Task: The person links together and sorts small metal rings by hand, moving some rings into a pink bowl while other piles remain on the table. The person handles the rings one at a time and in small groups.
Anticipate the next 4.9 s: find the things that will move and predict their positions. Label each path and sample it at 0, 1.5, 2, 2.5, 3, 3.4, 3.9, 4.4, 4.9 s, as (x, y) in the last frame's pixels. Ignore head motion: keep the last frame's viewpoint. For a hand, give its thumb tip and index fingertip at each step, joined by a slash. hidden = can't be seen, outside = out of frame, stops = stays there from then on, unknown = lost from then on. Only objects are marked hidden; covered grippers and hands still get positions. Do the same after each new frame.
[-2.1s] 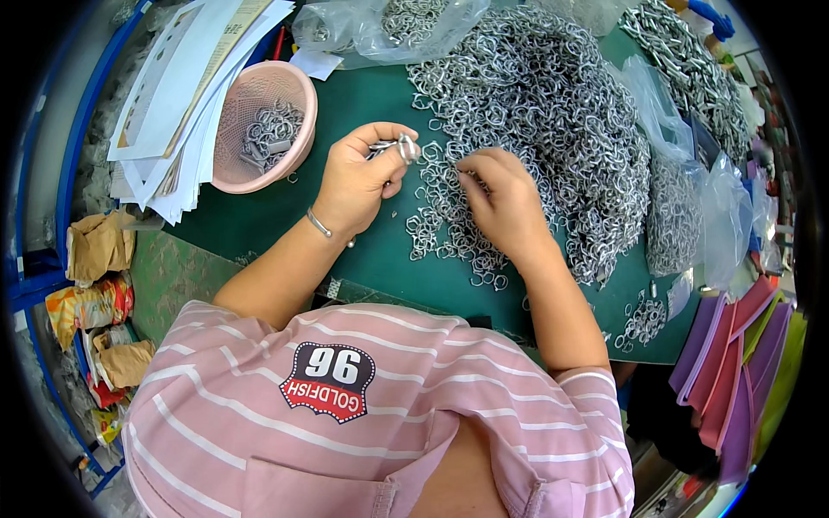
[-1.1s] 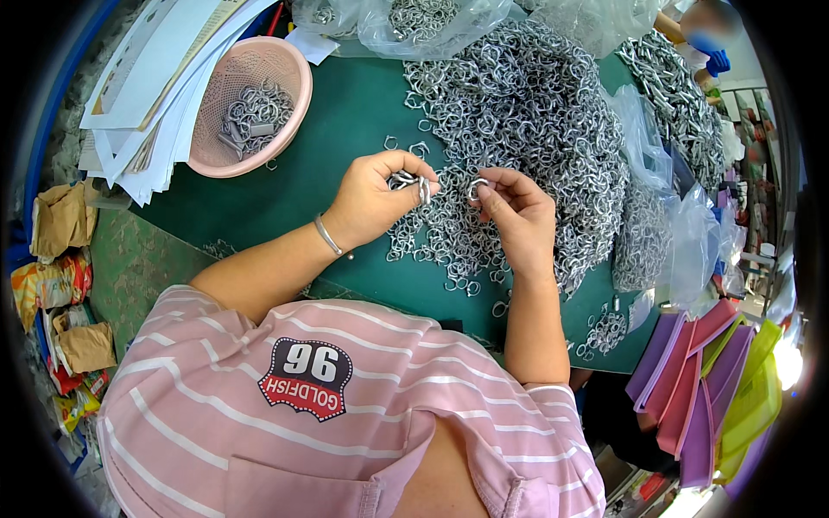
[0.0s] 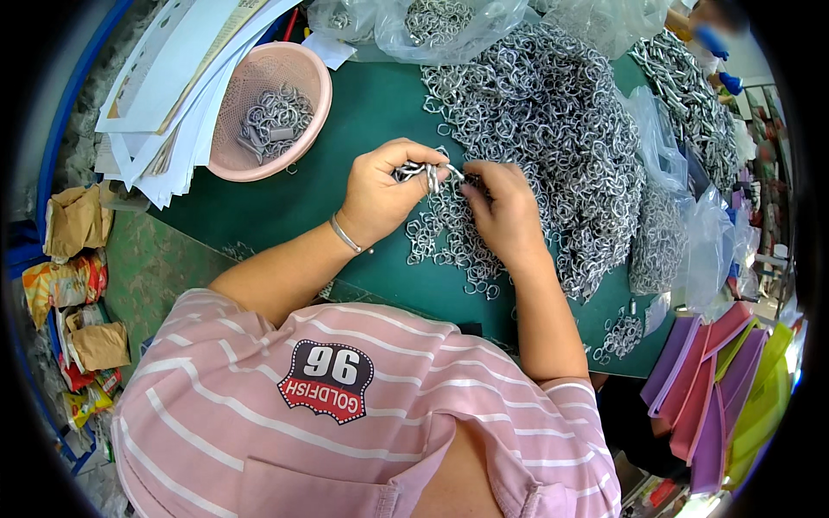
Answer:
bunch of metal rings: (424, 174) (428, 201) (439, 195) (434, 186) (431, 186) (401, 148) (407, 156) (415, 162) (449, 199)
small metal ring: hidden hidden hidden hidden hidden (442, 162) (489, 188) (494, 188) (479, 197)
left hand: (444, 178)/(442, 165) (447, 203)/(449, 190) (446, 199)/(455, 186) (446, 189)/(448, 177) (440, 182)/(446, 170) (408, 146)/(414, 134) (412, 153)/(418, 142) (422, 161)/(426, 150) (456, 198)/(460, 190)
right hand: (476, 188)/(474, 173) (483, 207)/(489, 201) (479, 180)/(487, 172) (481, 192)/(488, 185) (477, 192)/(481, 178) (447, 163)/(451, 150) (478, 184)/(478, 166) (490, 192)/(495, 179) (477, 200)/(482, 191)

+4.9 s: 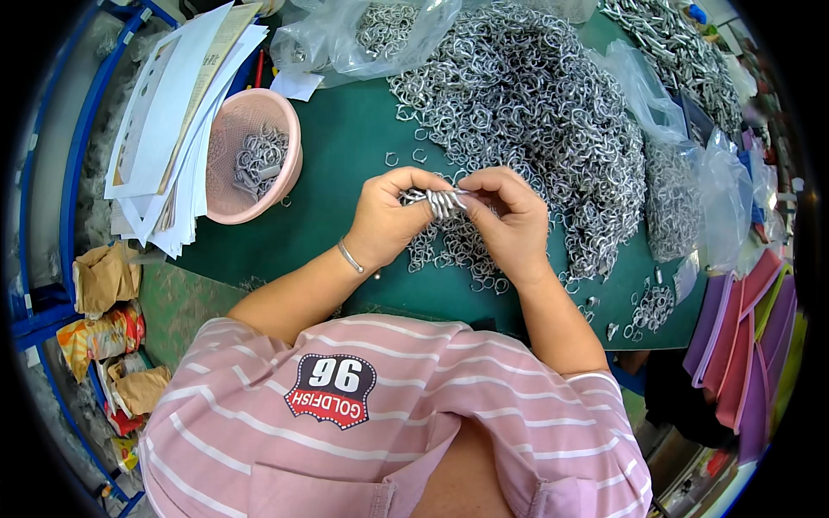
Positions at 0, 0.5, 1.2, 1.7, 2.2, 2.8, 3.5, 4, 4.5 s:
bunch of metal rings: (435, 201) (432, 186) (462, 195) (493, 204) (747, 203) hidden hidden hidden hidden
left hand: (442, 199)/(444, 189) (434, 179)/(437, 173) (462, 187)/(478, 177) (465, 182)/(477, 182) (413, 169)/(422, 168) (456, 222)/(461, 196) (460, 180)/(456, 167) (466, 191)/(469, 176) (469, 198)/(472, 184)
right hand: (463, 196)/(466, 186) (466, 190)/(463, 175) (486, 154)/(458, 155) (509, 165)/(492, 168) (768, 200)/(759, 187) (537, 217)/(534, 198) (514, 183)/(520, 166) (509, 195)/(508, 185) (500, 209)/(496, 198)

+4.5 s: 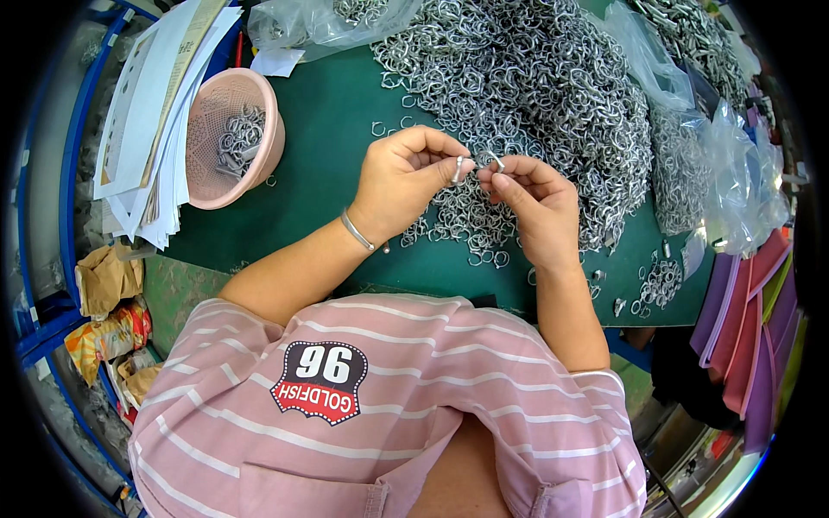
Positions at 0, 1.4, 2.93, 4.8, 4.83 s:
bunch of metal rings: (459, 168) (449, 160) (462, 182) (437, 172) (429, 169)
right hand: (497, 177)/(492, 165) (512, 149)/(516, 138) (501, 173)/(500, 162) (493, 176)/(503, 155) (502, 171)/(512, 152)

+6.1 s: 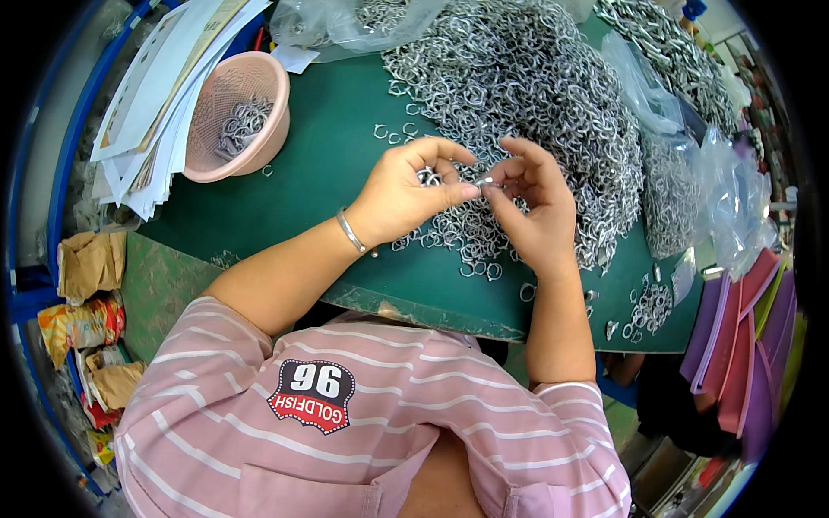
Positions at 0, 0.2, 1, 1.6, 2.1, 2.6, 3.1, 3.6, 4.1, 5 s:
bunch of metal rings: (430, 176) (430, 173) (436, 172) (425, 176) (415, 159) (421, 159) (425, 165) (409, 143) (431, 168) (429, 156)
left hand: (471, 185)/(468, 170) (471, 181)/(466, 173) (473, 180)/(471, 178) (464, 182)/(463, 180) (451, 160)/(444, 158) (454, 165)/(449, 155) (459, 172)/(459, 155) (443, 140)/(438, 132) (454, 178)/(452, 165) (453, 160)/(445, 143)
right hand: (489, 190)/(504, 143) (497, 184)/(517, 144) (478, 193)/(486, 167) (470, 193)/(470, 183) (486, 143)/(491, 128) (504, 147)/(508, 137) (483, 171)/(499, 150) (483, 166)/(487, 153) (479, 174)/(480, 164) (495, 157)/(506, 127)

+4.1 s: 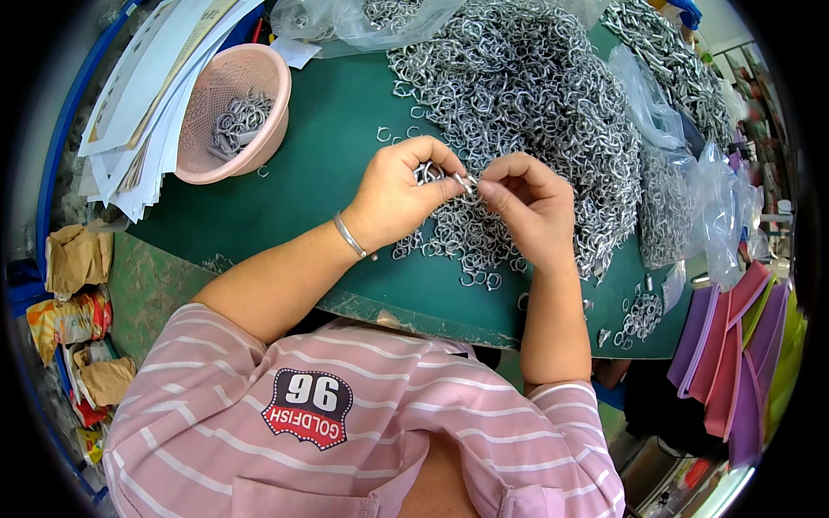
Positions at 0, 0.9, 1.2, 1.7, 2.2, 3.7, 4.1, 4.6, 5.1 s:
bunch of metal rings: (435, 175) (435, 163) (438, 172) (421, 141) (441, 180) (408, 174) (411, 172) (427, 171) (428, 176)
left hand: (458, 186)/(457, 173) (459, 169)/(452, 152) (461, 177)/(458, 160) (434, 141)/(431, 130) (450, 186)/(465, 172) (425, 128)/(436, 141) (434, 137)/(440, 144) (463, 187)/(466, 148) (462, 188)/(460, 177)
right hand: (484, 183)/(486, 174) (502, 168)/(514, 138) (492, 175)/(499, 151) (467, 196)/(476, 176) (478, 185)/(503, 142) (505, 167)/(509, 153) (498, 170)/(503, 161) (522, 163)/(528, 151) (482, 180)/(481, 167)

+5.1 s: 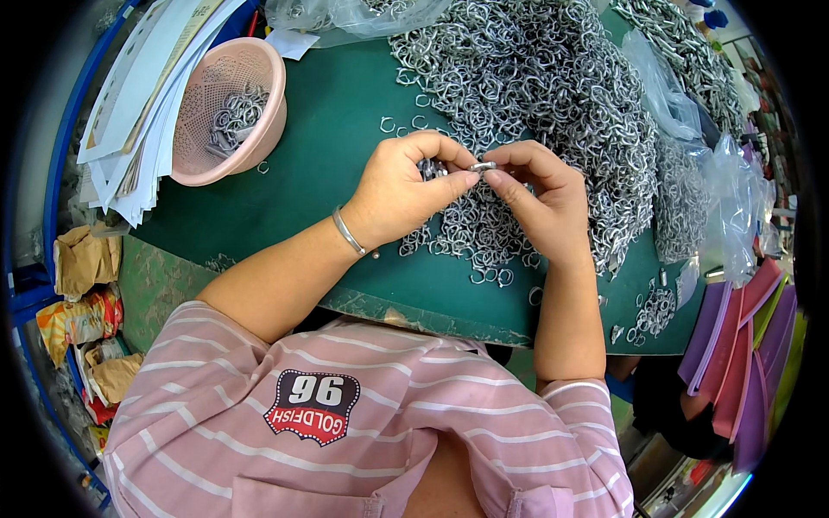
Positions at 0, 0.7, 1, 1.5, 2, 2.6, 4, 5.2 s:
bunch of metal rings: (434, 168) (408, 139) (412, 146) (420, 155) (435, 152) (441, 160) (422, 133) (444, 170)
left hand: (471, 181)/(469, 169) (447, 137)/(442, 129) (453, 147)/(446, 136) (454, 162)/(455, 150) (453, 152)/(458, 141) (465, 167)/(466, 141) (440, 128)/(435, 120) (465, 169)/(464, 160)
right hand: (492, 172)/(490, 158) (485, 171)/(488, 153) (495, 163)/(501, 153) (498, 164)/(498, 130) (518, 148)/(515, 134) (493, 167)/(506, 137) (480, 165)/(479, 144) (468, 183)/(470, 153)

